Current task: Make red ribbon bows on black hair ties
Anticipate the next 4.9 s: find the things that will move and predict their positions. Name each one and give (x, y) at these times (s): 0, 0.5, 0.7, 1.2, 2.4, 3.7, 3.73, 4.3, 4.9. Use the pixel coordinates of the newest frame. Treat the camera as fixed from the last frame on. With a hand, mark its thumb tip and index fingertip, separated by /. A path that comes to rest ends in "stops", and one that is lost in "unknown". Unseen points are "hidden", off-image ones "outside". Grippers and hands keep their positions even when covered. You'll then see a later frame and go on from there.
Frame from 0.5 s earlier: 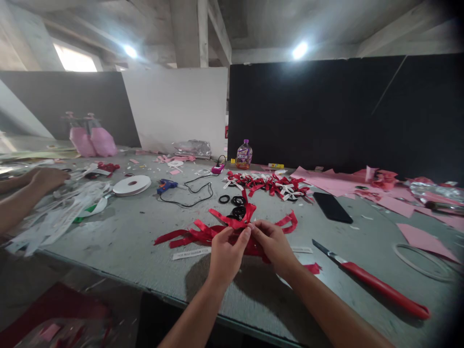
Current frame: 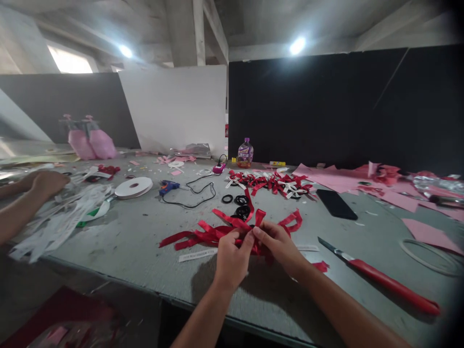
black hair tie: (243, 235) (241, 230) (244, 233) (239, 233) (220, 258) (235, 184) (237, 182) (256, 161) (255, 163)
red ribbon bow: (249, 226) (285, 207) (289, 211) (274, 220) stops
blue hot glue gun: (169, 187) (169, 187) (169, 187) (169, 187) (169, 187) (166, 169) (167, 163) (227, 161) (231, 167)
left hand: (254, 231)/(257, 235) (239, 224)/(240, 228) (240, 228)/(240, 231) (234, 226)/(235, 232) (224, 258)/(228, 255) (173, 169)/(167, 169) (175, 166)/(168, 165) (227, 174)/(230, 172) (230, 181)/(231, 183)
right hand: (253, 228)/(255, 238) (282, 206)/(281, 215) (288, 202)/(295, 217) (298, 206)/(302, 201) unknown

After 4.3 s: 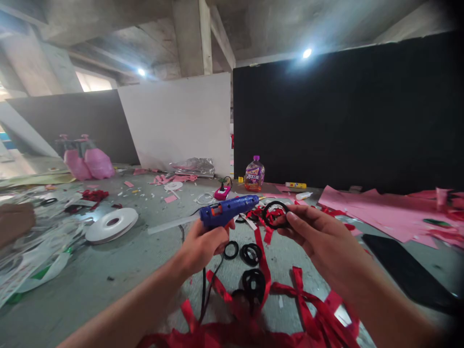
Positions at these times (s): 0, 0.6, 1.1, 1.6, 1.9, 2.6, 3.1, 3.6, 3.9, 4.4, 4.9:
black hair tie: (276, 215) (273, 218) (273, 215) (273, 217) (271, 219) (272, 217) (273, 216) (271, 216) (260, 227) outside outside
red ribbon bow: (299, 293) (299, 293) (299, 293) (299, 293) (299, 293) (299, 293) (299, 293) (299, 293) (299, 293) (298, 288) (298, 283)
blue hot glue gun: (226, 212) (232, 226) (229, 223) (229, 222) (229, 222) (230, 222) (224, 215) (175, 208) (165, 219) (156, 231) (156, 231)
left hand: (226, 237)/(231, 229) (230, 253)/(231, 254) (231, 252)/(229, 254) (230, 249)/(229, 247) (229, 248)/(227, 248) (230, 248)/(227, 247) (226, 238)/(231, 230) (174, 214)/(172, 207) (169, 215)/(169, 210) outside outside
right hand: (286, 212)/(285, 211) (283, 215)/(280, 213) (282, 217)/(282, 215) (281, 215)/(280, 215) (278, 216)/(277, 216) (279, 215)/(279, 216) (283, 214)/(282, 215) (281, 217)/(282, 215) (269, 227)/(272, 223) unknown

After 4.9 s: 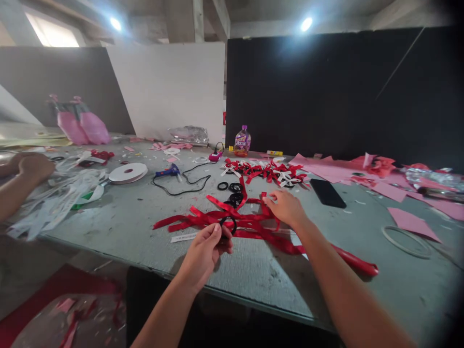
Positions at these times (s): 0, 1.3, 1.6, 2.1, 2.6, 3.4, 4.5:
black hair tie: (228, 227) (219, 231) (221, 230) (224, 229) (225, 230) (230, 246) hidden
red ribbon bow: (264, 204) (224, 237) (223, 238) (225, 236) (225, 232) (225, 225) (284, 169)
left hand: (224, 225)/(228, 236) (215, 231)/(220, 243) (221, 242)/(219, 248) (221, 242)/(218, 254) (221, 240)/(224, 247) (218, 233)/(225, 237) (226, 236)/(228, 232)
right hand: (266, 199)/(269, 200) (224, 238)/(223, 235) (224, 238)/(227, 236) (224, 234)/(230, 236) (225, 232)/(224, 228) (227, 228)/(227, 222) (279, 159)/(279, 160)

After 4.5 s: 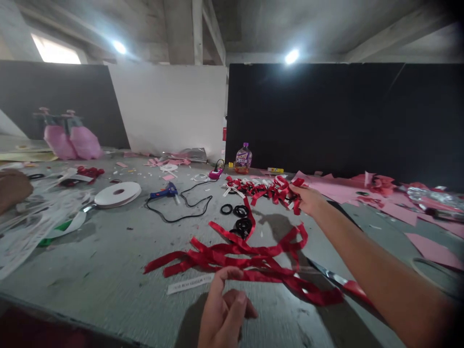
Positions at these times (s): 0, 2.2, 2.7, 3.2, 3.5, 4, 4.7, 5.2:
black hair tie: hidden (247, 202) (243, 204) (261, 180) (264, 177) (266, 175) (264, 177) (265, 180)
left hand: (244, 287)/(241, 276) (253, 215)/(250, 215) (245, 206)/(238, 210) (268, 189)/(269, 193) (266, 182)/(267, 188) (269, 180)/(263, 179) (264, 178)/(268, 181) (267, 179)/(267, 185)

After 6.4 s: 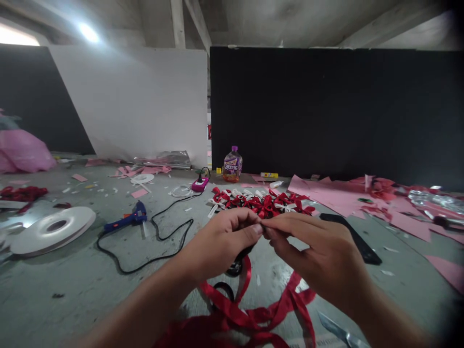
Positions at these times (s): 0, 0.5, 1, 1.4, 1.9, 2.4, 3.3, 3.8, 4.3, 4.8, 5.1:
black hair tie: (250, 244) (210, 207) (206, 203) (200, 206) hidden hidden (226, 204) (219, 200) (227, 202) (226, 192) (228, 194)
red utility knife: (352, 339) (320, 301) (281, 252) (242, 204) (252, 201) (258, 206) (261, 204) (262, 203) (262, 203) (267, 197) (275, 192)
left hand: (266, 227)/(264, 235) (221, 192)/(218, 200) (215, 185)/(214, 190) (216, 181)/(217, 181) (221, 184)/(219, 190) (222, 186)/(215, 184) (232, 194)/(228, 198) (232, 193)/(228, 198) (231, 189)/(229, 197) (228, 191)/(231, 193) (230, 192)/(235, 187)

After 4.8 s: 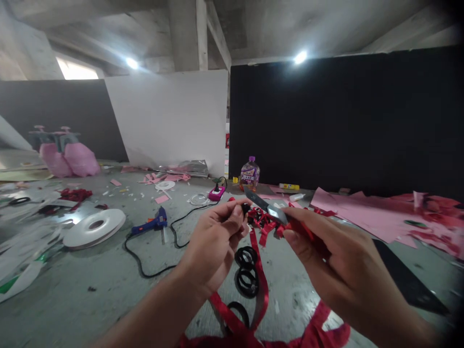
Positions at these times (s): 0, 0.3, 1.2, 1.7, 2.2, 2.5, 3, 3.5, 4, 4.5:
black hair tie: (245, 209) (248, 211) (275, 237) (243, 227) (230, 225) (230, 225) (230, 225) (269, 234) hidden hidden
red utility knife: (291, 221) (300, 216) (335, 245) (299, 226) (296, 231) (296, 231) (300, 230) (323, 240) (318, 263) (307, 264)
left hand: (248, 208)/(250, 210) (250, 208)/(255, 204) (269, 236)/(295, 235) (260, 221)/(274, 221) (250, 216)/(258, 226) (252, 216)/(258, 225) (253, 217)/(259, 213) (268, 232)/(286, 221) (267, 248)/(290, 229) (270, 251)/(292, 232)
right hand: (290, 234)/(280, 217) (295, 221)/(288, 216) (285, 233)/(276, 236) (286, 236)/(282, 216) (283, 237)/(286, 217) (284, 237)/(287, 217) (285, 236)/(289, 219) (292, 232)/(286, 231) (300, 247)/(287, 232) (298, 248)/(291, 244)

